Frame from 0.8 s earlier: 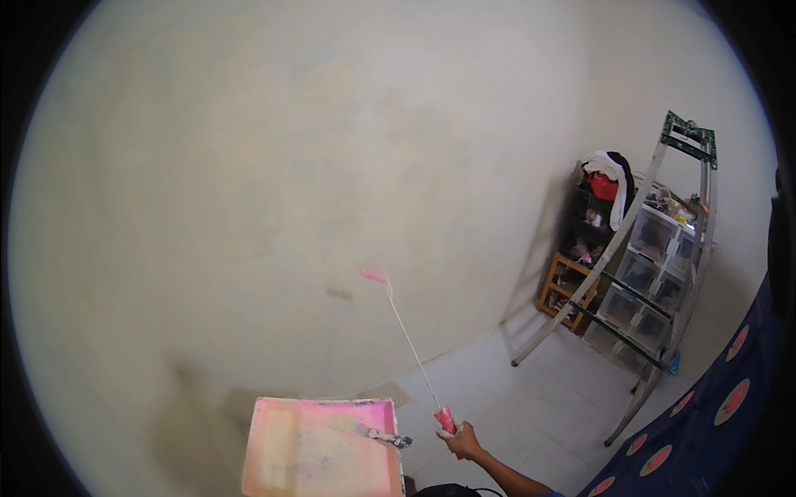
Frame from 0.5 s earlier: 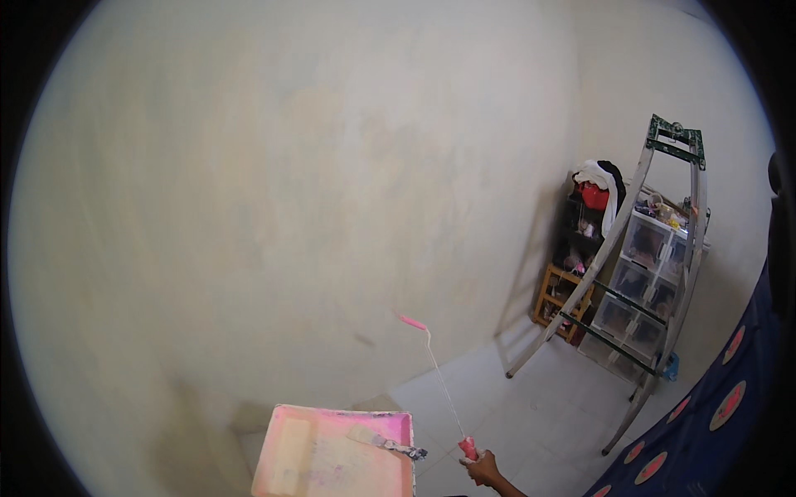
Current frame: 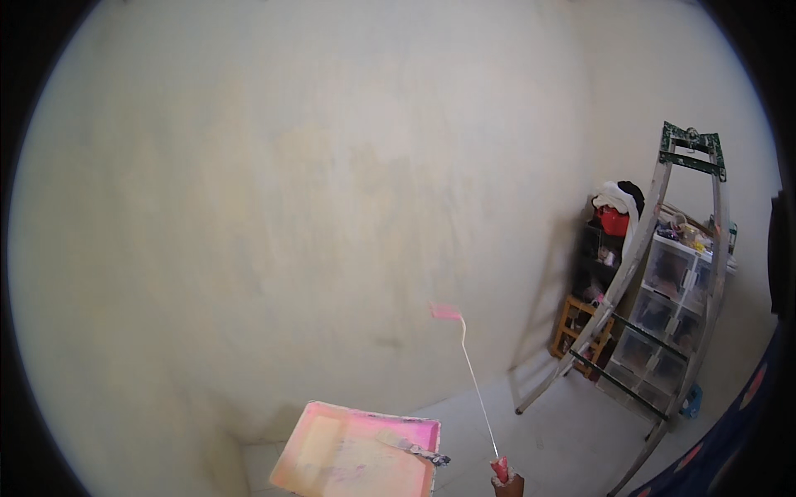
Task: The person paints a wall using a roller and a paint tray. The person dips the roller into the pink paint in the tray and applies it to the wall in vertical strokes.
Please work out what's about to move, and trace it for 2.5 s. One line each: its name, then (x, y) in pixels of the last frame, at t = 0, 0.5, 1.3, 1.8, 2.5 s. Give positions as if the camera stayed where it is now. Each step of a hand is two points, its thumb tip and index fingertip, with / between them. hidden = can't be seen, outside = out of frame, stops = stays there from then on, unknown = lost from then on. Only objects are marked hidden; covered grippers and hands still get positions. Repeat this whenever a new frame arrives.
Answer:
pink long-handled paint roller: (476, 388) (467, 421) (504, 399) (487, 431) (513, 429)
pink paint tray: (358, 454) (375, 453) (412, 447) (418, 447) (433, 446)
paint-stained brush: (414, 450) (432, 450) (465, 422) (469, 415) (479, 409)
left hand: (321, 496)/outside outside/(341, 494) (390, 487)/(387, 468) (401, 492)/(396, 475) (417, 493)/(411, 486)
right hand: (491, 479)/(498, 462) outside/(500, 481) (602, 426)/(612, 411) (594, 409)/(591, 395) (622, 461)/(612, 445)

